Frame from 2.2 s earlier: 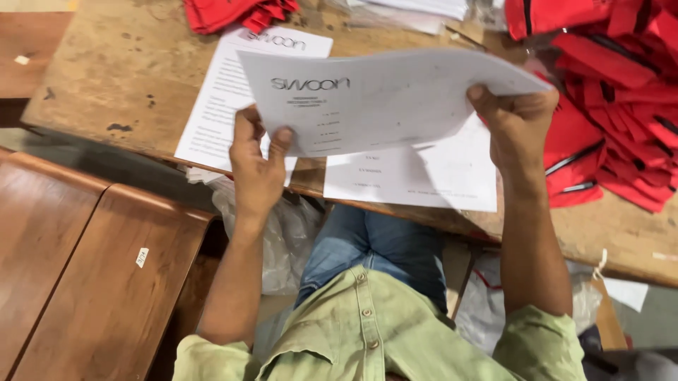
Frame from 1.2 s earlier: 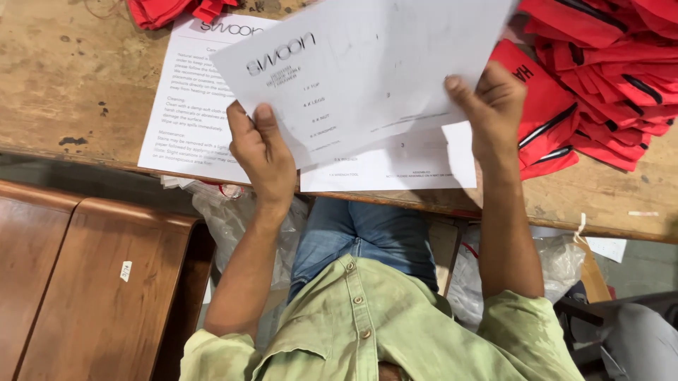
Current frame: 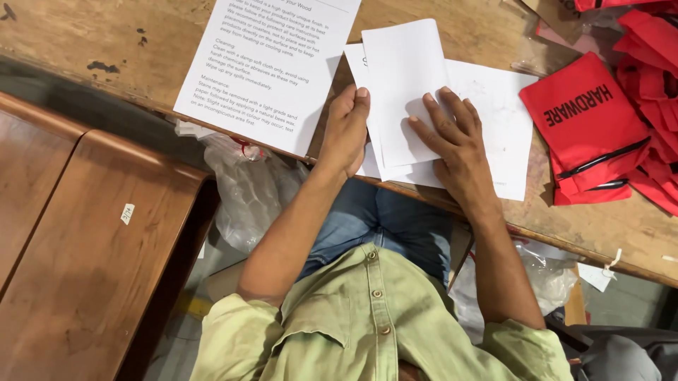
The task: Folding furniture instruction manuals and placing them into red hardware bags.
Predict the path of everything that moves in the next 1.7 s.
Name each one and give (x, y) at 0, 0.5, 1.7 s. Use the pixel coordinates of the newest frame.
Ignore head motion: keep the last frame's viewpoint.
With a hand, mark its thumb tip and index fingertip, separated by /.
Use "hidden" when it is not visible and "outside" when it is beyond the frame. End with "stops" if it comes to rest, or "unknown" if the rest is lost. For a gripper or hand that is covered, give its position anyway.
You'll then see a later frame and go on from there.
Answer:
white folded instruction manual: (405, 93) (401, 99) (405, 120)
left hand: (365, 90)/(383, 89) (364, 87)/(385, 86) (369, 117)/(387, 83)
right hand: (444, 148)/(412, 118) (435, 156)/(401, 130) (415, 85)/(430, 49)

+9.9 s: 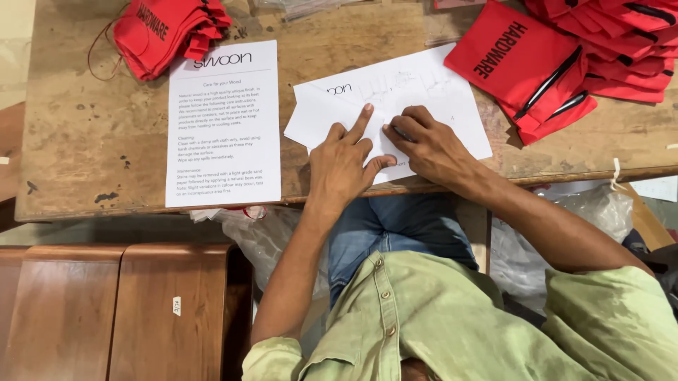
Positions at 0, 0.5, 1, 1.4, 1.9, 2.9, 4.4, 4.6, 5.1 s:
white folded instruction manual: (328, 123) (325, 123) (322, 123) (343, 139) (349, 147) (330, 142) (382, 55) (427, 12) (364, 123)
red hardware bag: hidden hidden hidden hidden hidden outside (332, 110) (329, 89) (321, 97)
left hand: (396, 163)/(363, 155) (395, 167)/(373, 116) (398, 165)/(363, 107) (354, 120)/(293, 79) (338, 123)/(315, 97) (319, 135)/(320, 124) (343, 93)/(305, 55) (359, 140)/(346, 99) (326, 123)/(318, 104)
right hand: (409, 150)/(387, 127) (396, 150)/(387, 122) (403, 146)/(374, 120) (391, 141)/(372, 115) (362, 143)/(372, 134) (227, 8)/outside (388, 65)/outside (437, 21)/outside (367, 88)/(362, 106)

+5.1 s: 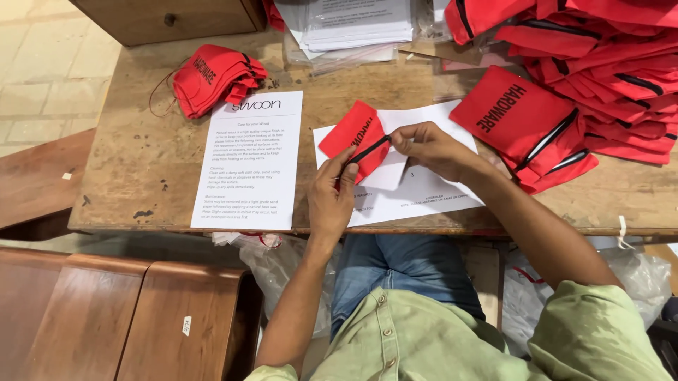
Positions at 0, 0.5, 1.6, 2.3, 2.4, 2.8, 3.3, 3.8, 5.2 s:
white folded instruction manual: (390, 167) (397, 131) (415, 139) (427, 168) (426, 169) (419, 182) (416, 185) (409, 191) (416, 186)
red hardware bag: (355, 142) (353, 118) (360, 147) (347, 146) (347, 146) (348, 146) (347, 144) (343, 134) (349, 152)
left hand: (356, 163)/(351, 147) (390, 162)/(376, 152) (374, 177)/(362, 160) (374, 162)/(367, 166) (374, 161)/(366, 166) (374, 162)/(367, 166) (388, 163)/(377, 157) (393, 141)/(389, 138) (382, 189)/(386, 174)
right hand: (394, 138)/(390, 152) (384, 172)/(383, 162) (405, 139)/(407, 148) (442, 158)/(444, 130) (443, 157)/(447, 128) (437, 170)/(438, 140) (427, 169)/(421, 146) (414, 176)/(402, 148) (434, 183)/(432, 182)

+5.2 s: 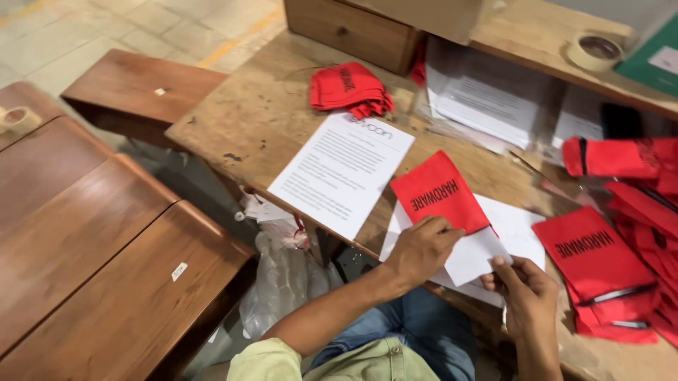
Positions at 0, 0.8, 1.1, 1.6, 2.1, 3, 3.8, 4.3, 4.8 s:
white folded instruction manual: (477, 256) (501, 257) (486, 261) hidden hidden hidden hidden hidden hidden
red hardware bag: (438, 198) (448, 213) (453, 220) (464, 219) (488, 223) (498, 238) outside hidden hidden
left hand: (452, 244)/(463, 233) (482, 264)/(489, 247) (476, 254)/(482, 242) (477, 264)/(493, 249) (489, 289)/(491, 261) (439, 266)/(463, 243) (460, 270)/(467, 238) (460, 265)/(465, 236) (458, 264)/(464, 235)
right hand: (497, 262)/(493, 260) (484, 266)/(491, 256) (467, 275)/(471, 259) (483, 267)/(487, 261) (496, 264)/(500, 246) (486, 274)/(498, 251) outside outside/(606, 307) (560, 356)/(582, 286)

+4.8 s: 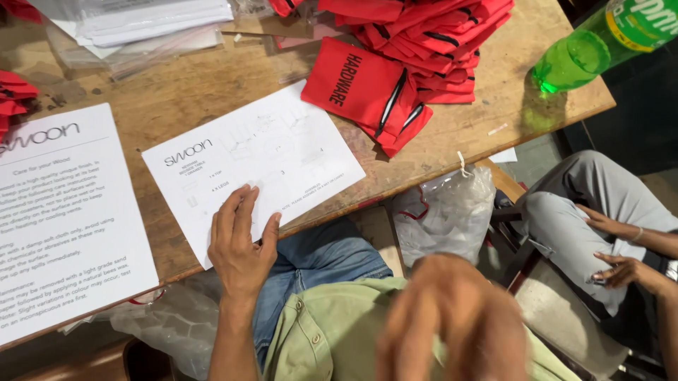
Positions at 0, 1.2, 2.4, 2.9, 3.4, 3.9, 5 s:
wood care instruction sheet: (61, 220) (61, 220) (61, 220) (61, 220) (63, 269) (61, 257) (163, 176)
assembly diagram sheet: (254, 169) (254, 169) (254, 169) (254, 169) (254, 169) (254, 169) (334, 84)
left hand: (276, 216)/(255, 190) (272, 217)/(252, 192) (163, 306)/(111, 267) (144, 298)/(117, 274) (130, 287)/(95, 287) (130, 286)/(108, 284) (190, 265)/(184, 267)
right hand: (369, 317)/(333, 238) (277, 197)/(269, 174) (281, 201)/(275, 182) (283, 198)/(278, 182) (311, 246)/(306, 232) (235, 279)/(204, 239) (352, 130)/(359, 122)

